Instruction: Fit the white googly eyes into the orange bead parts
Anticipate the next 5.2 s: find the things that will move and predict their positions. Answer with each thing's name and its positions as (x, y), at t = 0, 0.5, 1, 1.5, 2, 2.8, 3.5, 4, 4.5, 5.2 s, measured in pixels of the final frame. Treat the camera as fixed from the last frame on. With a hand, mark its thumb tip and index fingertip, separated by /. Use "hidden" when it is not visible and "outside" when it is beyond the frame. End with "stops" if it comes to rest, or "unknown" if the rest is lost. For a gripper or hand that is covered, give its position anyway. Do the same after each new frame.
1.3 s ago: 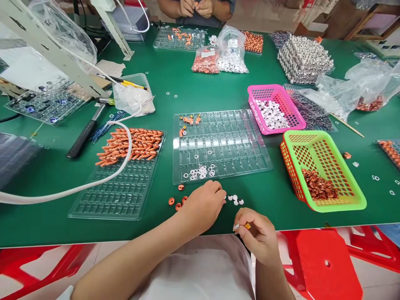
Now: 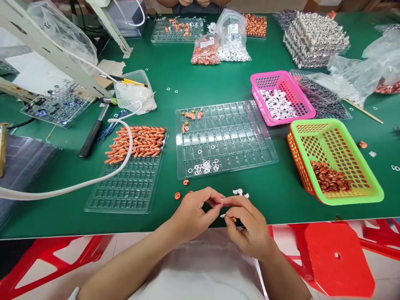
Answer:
orange bead part with yellow tip: (232, 218) (220, 220) (230, 217) (229, 206) (228, 206) (227, 206) (223, 204) (219, 208) (223, 206) (218, 209)
white googly eye: (223, 201) (213, 204) (214, 206) (218, 206) (217, 207) (218, 208) (217, 203) (214, 208) (215, 205) (215, 209)
left hand: (220, 204)/(222, 205) (213, 207)/(221, 201) (216, 209)/(221, 207) (218, 210)/(221, 207) (217, 211)/(222, 208) (219, 213)/(223, 210) (219, 207)/(218, 206) (213, 207)/(216, 210) (216, 208)/(219, 205) (204, 209)/(208, 197)
right hand: (230, 218)/(226, 222) (224, 224)/(216, 226) (228, 215)/(225, 221) (224, 207)/(225, 214) (223, 207)/(225, 214) (223, 207)/(226, 213) (224, 210)/(221, 208) (221, 212)/(218, 211) (222, 211)/(218, 193) (221, 214)/(214, 212)

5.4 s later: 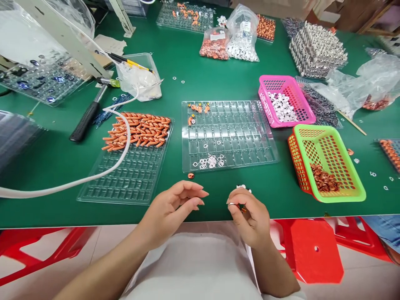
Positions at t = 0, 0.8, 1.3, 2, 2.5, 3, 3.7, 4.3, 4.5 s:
orange bead part with yellow tip: (236, 205) (239, 205) (235, 207) (231, 209) (228, 210) (239, 209) (242, 207) (237, 208) (241, 210)
white googly eye: (231, 203) (229, 203) (228, 205) (217, 213) (223, 208) (230, 206) (238, 204) (241, 203) (237, 208)
round orange bead cap: (183, 188) (182, 187) (182, 187) hidden hidden (219, 198) (225, 192) (226, 198) (223, 197)
left hand: (200, 198)/(204, 192) (180, 191)/(185, 187) (184, 188)/(186, 189) (220, 190)/(219, 194) (221, 201)/(224, 194) (220, 194)/(226, 187) (223, 197)/(228, 192) (225, 202)/(226, 199) (223, 201)/(224, 197)
right hand: (234, 207)/(230, 209) (231, 208)/(228, 207) (229, 211)/(226, 209) (222, 215)/(213, 212) (227, 213)/(221, 209) (232, 212)/(228, 208) (239, 207)/(235, 205) (242, 205)/(237, 206) (236, 212)/(233, 209)

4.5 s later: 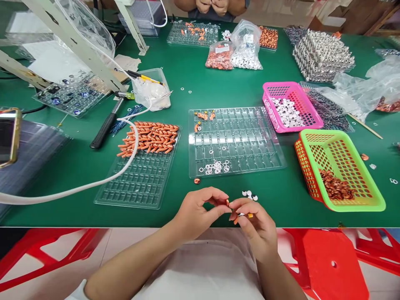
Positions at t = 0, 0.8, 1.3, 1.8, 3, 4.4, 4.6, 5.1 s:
orange bead part with yellow tip: (246, 216) (241, 207) (243, 209) (240, 214) (234, 233) (234, 213) (235, 212) (240, 209)
white googly eye: (241, 214) (236, 204) (238, 203) (240, 210) (228, 232) (230, 209) (231, 209) (233, 207)
round orange bead cap: (227, 203) (226, 203) (226, 201) (227, 201) (222, 220) (189, 194) stops
left hand: (227, 206)/(229, 203) (230, 209)/(230, 200) (229, 207)/(230, 197) (232, 206)/(231, 200) (218, 223)/(224, 221) (191, 196)/(192, 192) stops
right hand: (241, 218)/(238, 215) (238, 206)/(236, 209) (240, 206)/(239, 208) (242, 212)/(239, 213) (230, 233)/(227, 238) (234, 211)/(229, 213) (235, 211)/(230, 213) (235, 207)/(232, 212)

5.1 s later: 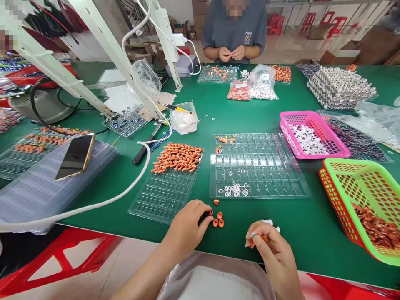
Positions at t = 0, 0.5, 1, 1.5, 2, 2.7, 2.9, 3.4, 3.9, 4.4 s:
white googly eye: (254, 235) (249, 239) (259, 230) (252, 231) (248, 232) (246, 231) (246, 231) (246, 232) (246, 238) (244, 236)
round orange bead cap: (209, 213) (227, 220) (242, 226) (244, 229) (244, 230) (240, 231) (240, 231) (240, 231) (242, 238) (240, 235)
left hand: (209, 216)/(212, 214) (226, 224)/(228, 217) (246, 233)/(245, 224) (248, 236)/(245, 226) (246, 236)/(247, 228) (245, 236)/(250, 231) (245, 236)/(250, 231) (244, 236)/(249, 232) (243, 239)/(251, 239) (243, 239)/(250, 236)
right hand: (256, 235)/(253, 241) (253, 240)/(248, 241) (262, 234)/(258, 237) (257, 232)/(255, 238) (253, 232)/(252, 239) (250, 232)/(250, 238) stops

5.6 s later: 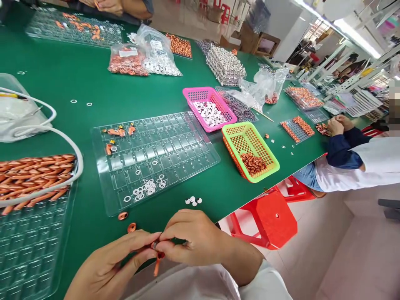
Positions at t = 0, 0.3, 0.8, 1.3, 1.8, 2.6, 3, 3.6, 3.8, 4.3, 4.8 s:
orange bead part with yellow tip: (159, 258) (159, 263) (156, 252) (153, 255) (149, 259) (152, 267) (165, 248) (165, 247) (162, 250) (159, 251) (155, 254)
round orange bead cap: (150, 247) (152, 250) (149, 238) (149, 240) (150, 245) (150, 253) (161, 235) (161, 234) (158, 235) (157, 238) (154, 242)
left hand: (155, 252)/(164, 238) (150, 257)/(163, 244) (157, 240)/(162, 230) (155, 244)/(163, 229) (153, 250)/(160, 234) (151, 257)/(156, 245) (161, 240)/(169, 229) (162, 241)/(167, 233) (158, 243)/(164, 235) (156, 246)/(164, 234) (155, 247)/(161, 241)
right hand: (156, 249)/(159, 250) (154, 254)/(159, 254) (164, 235)/(158, 242) (164, 235)/(158, 245) (163, 241)/(156, 248) (159, 250)/(151, 258) (166, 232)/(156, 238) (169, 233)/(156, 236) (168, 234)/(156, 236) (163, 238)/(156, 243) (161, 239)/(154, 246)

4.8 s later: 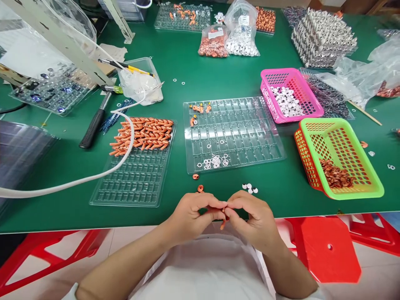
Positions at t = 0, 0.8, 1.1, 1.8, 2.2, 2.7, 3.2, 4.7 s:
orange bead part with yellow tip: (224, 219) (229, 196) (231, 195) (228, 196) (231, 191) (230, 193) (235, 200) (233, 202)
round orange bead cap: (224, 209) (223, 194) (225, 196) (223, 198) (226, 194) (224, 195) (228, 204) (228, 197)
left hand: (223, 213)/(229, 211) (226, 196)/(224, 195) (228, 196)/(228, 194) (226, 201)/(226, 198) (228, 194)/(228, 192) (226, 197)/(226, 194) (227, 202)/(232, 203) (229, 202)/(231, 197)
right hand: (229, 209)/(224, 212) (232, 202)/(228, 197) (234, 200)/(231, 194) (232, 202)/(229, 198) (235, 196)/(232, 191) (234, 198)/(230, 194) (239, 201)/(237, 196) (239, 201)/(236, 201)

